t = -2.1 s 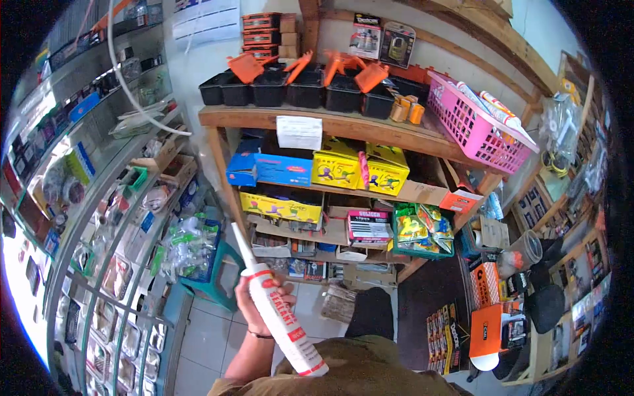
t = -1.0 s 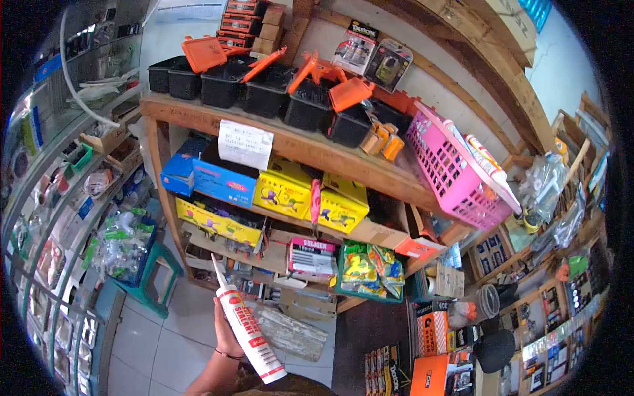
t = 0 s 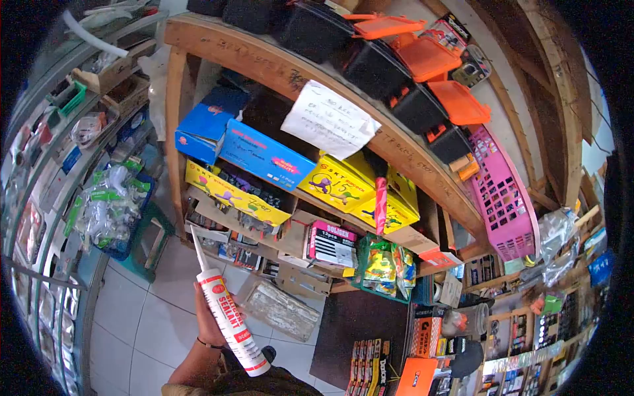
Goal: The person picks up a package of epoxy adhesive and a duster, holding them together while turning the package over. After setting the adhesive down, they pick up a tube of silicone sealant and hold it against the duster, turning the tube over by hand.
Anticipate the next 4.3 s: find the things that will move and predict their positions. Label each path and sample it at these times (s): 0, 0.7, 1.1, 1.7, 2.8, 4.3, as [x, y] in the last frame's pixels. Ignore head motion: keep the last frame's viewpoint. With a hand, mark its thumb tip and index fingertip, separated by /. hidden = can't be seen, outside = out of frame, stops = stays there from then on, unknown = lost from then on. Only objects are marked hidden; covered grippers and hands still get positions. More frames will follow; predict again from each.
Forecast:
white silicone sealant tube: [229, 315] [264, 335] [267, 336] [320, 328] [331, 341] [372, 344]
dark feather duster with pink handle: [380, 196] [375, 190] [339, 302] [350, 328] [328, 334] [331, 375]
left hand: [193, 285]/[223, 283] [234, 298]/[264, 305] [238, 306]/[267, 309] [298, 294]/[329, 296] [326, 304]/[350, 294] [351, 337]/[381, 324]
right hand: [409, 380]/[402, 382] [387, 186]/[366, 189] [351, 377]/[350, 376] [360, 387]/outside [357, 394]/outside outside

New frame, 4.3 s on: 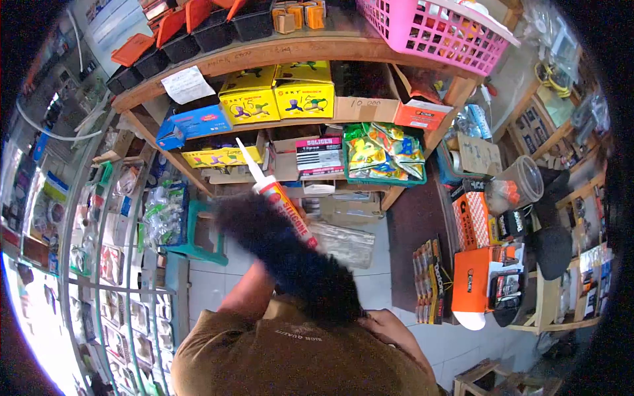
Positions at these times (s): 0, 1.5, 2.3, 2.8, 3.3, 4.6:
white silicone sealant tube: [286, 210] [194, 183] [201, 200] [181, 167] [200, 204] [196, 205]
dark feather duster with pink handle: [292, 263] [235, 243] [216, 257] [244, 233] [274, 213] [225, 260]
left hand: [245, 201]/[283, 186] [180, 183]/[197, 172] [184, 185]/[202, 176] [176, 188]/[191, 174] [180, 186]/[198, 177] [179, 188]/[198, 179]
right hand: [360, 316]/[366, 324] [264, 302]/[273, 309] [255, 299]/[268, 306] [269, 297]/[275, 304] [270, 292]/[279, 303] [261, 307]/[271, 314]

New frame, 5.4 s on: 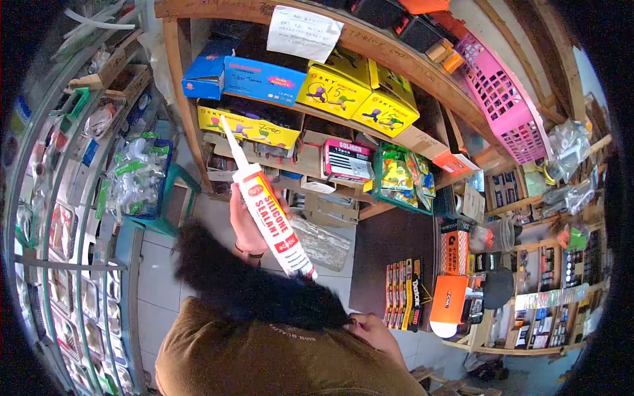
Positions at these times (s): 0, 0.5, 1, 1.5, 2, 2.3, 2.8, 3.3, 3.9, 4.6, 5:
white silicone sealant tube: [270, 216] [308, 219] [343, 273] [356, 293] [359, 289] [365, 289] [376, 292] [370, 289] [378, 297] [362, 304] [379, 254]
dark feather duster with pink handle: [266, 289] [320, 278] [330, 306] [375, 277] [373, 271] [377, 266] [338, 314] [331, 316] [336, 310] [365, 295] [362, 297]
left hand: [231, 185]/[270, 176] [282, 228]/[322, 207] [308, 259]/[354, 249] [320, 273]/[358, 252] [323, 267]/[362, 253] [330, 268]/[369, 256] [349, 277]/[388, 262] [347, 279]/[377, 264] [359, 287]/[392, 277] [325, 282]/[375, 280] [356, 296]/[385, 267]
right hand: [343, 325]/[354, 330] [388, 327]/[395, 328] [396, 334]/[401, 334] [394, 343]/[399, 342] [396, 340]/[401, 339] [395, 338]/[398, 340] [394, 348]/[400, 348] [392, 344]/[397, 344] [393, 340]/[398, 341] [393, 349]/[397, 352] [396, 355]/[397, 356]

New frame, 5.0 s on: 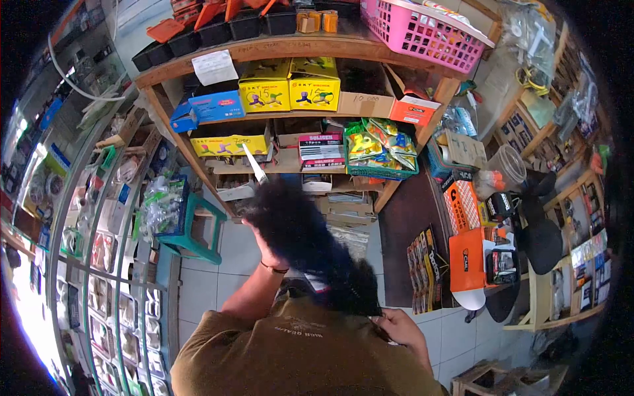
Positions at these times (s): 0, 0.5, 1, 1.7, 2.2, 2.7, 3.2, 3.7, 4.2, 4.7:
white silicone sealant tube: [260, 174] [291, 155] [284, 239] [298, 173] [300, 190] [292, 198] [271, 207] [243, 212] [222, 177] [224, 215]
dark feather duster with pink handle: [315, 249] [317, 242] [317, 249] [324, 248] [307, 251] [277, 245] [316, 230] [261, 223] [237, 236] [216, 254]
left hand: [249, 212]/[281, 190] [281, 207]/[319, 197] [250, 203]/[277, 203] [304, 193]/[324, 192] [276, 187]/[305, 186] [262, 170]/[293, 170] [257, 176]/[273, 180] [235, 183]/[255, 177] [219, 202]/[241, 196] [203, 201]/[221, 190]
right hand: [373, 320]/[380, 324] [330, 297]/[328, 274] [334, 279]/[330, 271] [350, 284]/[350, 282] [338, 288]/[338, 282] [313, 274]/[314, 266] [315, 246]/[316, 249] [263, 244]/[270, 248] [248, 258]/[263, 258] [240, 281]/[253, 274]

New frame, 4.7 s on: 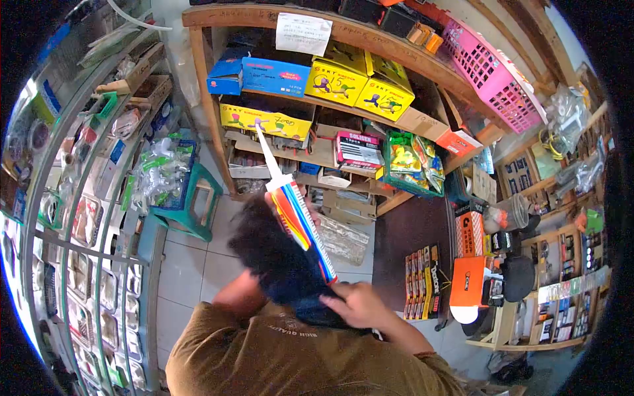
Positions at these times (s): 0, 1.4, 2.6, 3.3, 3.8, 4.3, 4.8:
white silicone sealant tube: [298, 222] [310, 202] [318, 225] [314, 218] [323, 228] [332, 227] [318, 234]
dark feather duster with pink handle: [285, 267] [311, 257] [363, 226] [302, 262] [302, 272] [312, 265] [342, 247]
left hand: [266, 197]/[301, 192] [286, 195]/[318, 186] [287, 192]/[322, 194] [288, 197]/[319, 198] [294, 196]/[328, 198] [308, 194]/[343, 200] [303, 202]/[334, 204]
right hand: [324, 303]/[331, 293] [340, 284]/[347, 282] [356, 258]/[362, 267] [337, 296]/[348, 293] [342, 302]/[349, 300] [338, 304]/[346, 302] [350, 283]/[357, 286]

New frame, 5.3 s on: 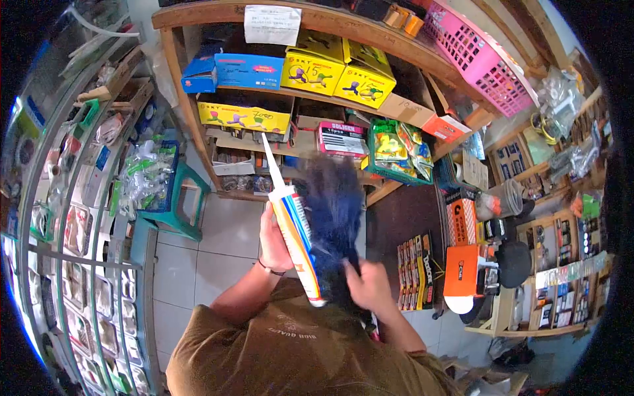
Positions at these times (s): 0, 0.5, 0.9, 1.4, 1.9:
white silicone sealant tube: [296, 236] [279, 166] [320, 227] [406, 199] [436, 198]
dark feather duster with pink handle: [335, 233] [303, 249] [351, 230] [393, 234] [418, 226]
left hand: [264, 197]/[303, 192] [279, 194]/[315, 193] [306, 195]/[330, 191] [385, 174]/[408, 172] [422, 177]/[443, 179]
right hand: [340, 261]/[341, 268] [328, 278]/[335, 277] [368, 252]/[366, 261] [425, 254]/[418, 251] [443, 258]/[442, 258]

